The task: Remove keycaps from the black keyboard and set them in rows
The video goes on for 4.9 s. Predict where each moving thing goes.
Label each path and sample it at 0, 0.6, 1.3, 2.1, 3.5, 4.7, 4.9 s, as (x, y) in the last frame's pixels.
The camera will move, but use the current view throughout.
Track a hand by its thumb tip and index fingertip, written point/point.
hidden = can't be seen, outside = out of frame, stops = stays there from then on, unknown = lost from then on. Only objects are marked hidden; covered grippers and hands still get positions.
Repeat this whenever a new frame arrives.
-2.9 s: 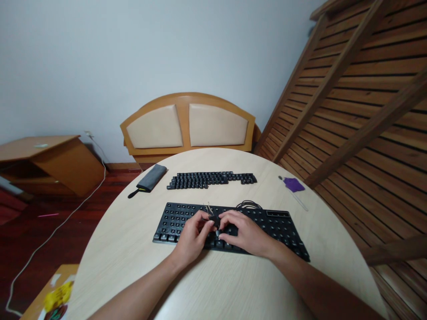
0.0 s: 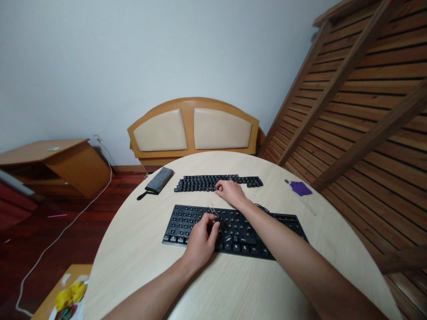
wire keycap puller: (214, 215) (214, 214) (217, 217) (224, 222) (220, 220) (215, 217) (213, 216)
right hand: (217, 192)/(217, 189) (222, 195)/(218, 188) (234, 251)/(226, 222) (233, 250)/(230, 237) (231, 242)/(229, 235) (226, 238)/(225, 237) (225, 237)/(223, 235)

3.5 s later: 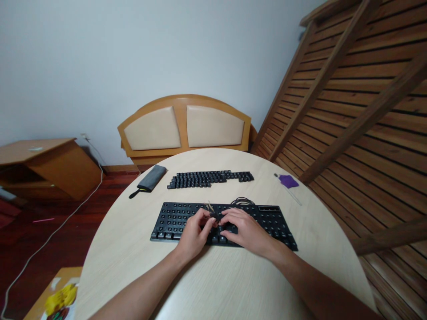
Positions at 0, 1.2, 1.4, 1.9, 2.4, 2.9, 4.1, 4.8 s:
wire keycap puller: (212, 213) (207, 211) (205, 210) (204, 208) (204, 208) (204, 208) (206, 209) (213, 217)
small black keycap: hidden hidden (215, 220) (224, 196) (215, 185) stops
right hand: (223, 233)/(221, 227) (218, 230)/(217, 229) (217, 229)/(216, 227) (224, 200)/(221, 196) (219, 187)/(216, 184) (216, 186)/(214, 184) (226, 246)/(220, 213) (226, 242)/(224, 232)

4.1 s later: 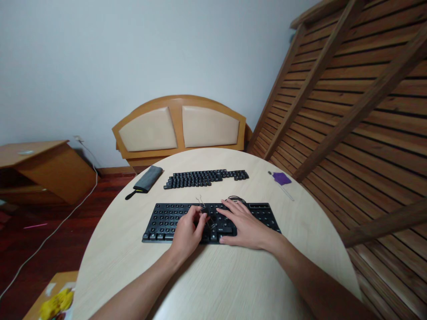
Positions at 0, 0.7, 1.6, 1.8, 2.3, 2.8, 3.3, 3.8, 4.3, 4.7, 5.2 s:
wire keycap puller: (202, 207) (209, 214) (209, 213) (209, 213) (209, 214) (205, 208) stops
wide black keycap: hidden hidden hidden hidden hidden (221, 217) (223, 186) (218, 183) stops
left hand: (206, 215)/(205, 216) (212, 222)/(212, 214) (214, 222)/(215, 218) (214, 220)/(214, 216) (214, 221)/(213, 218) (211, 214)/(208, 210) stops
right hand: (222, 242)/(216, 210) (222, 239)/(220, 229) (222, 233)/(220, 230) (221, 234)/(219, 231) (222, 233)/(219, 231) (223, 221)/(219, 219) (221, 187)/(220, 185) (218, 184)/(216, 182) (216, 185)/(214, 182) (218, 184)/(217, 180) (240, 239)/(233, 204)

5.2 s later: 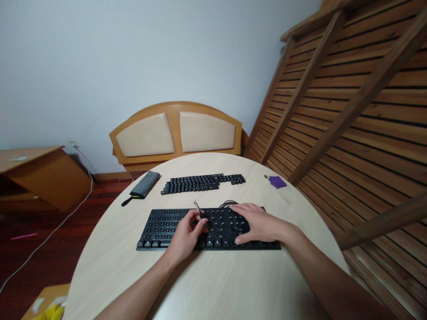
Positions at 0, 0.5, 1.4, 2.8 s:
black keyboard: (209, 228) (186, 234) stops
wire keycap puller: (201, 212) (206, 220) (212, 225) (203, 217)
left hand: (207, 218)/(205, 214) (210, 226)/(213, 218) (214, 232)/(221, 230) (210, 222)/(207, 227)
right hand: (238, 243)/(230, 208) (216, 251)/(211, 216) (222, 251)/(219, 235) (217, 240)/(213, 235)

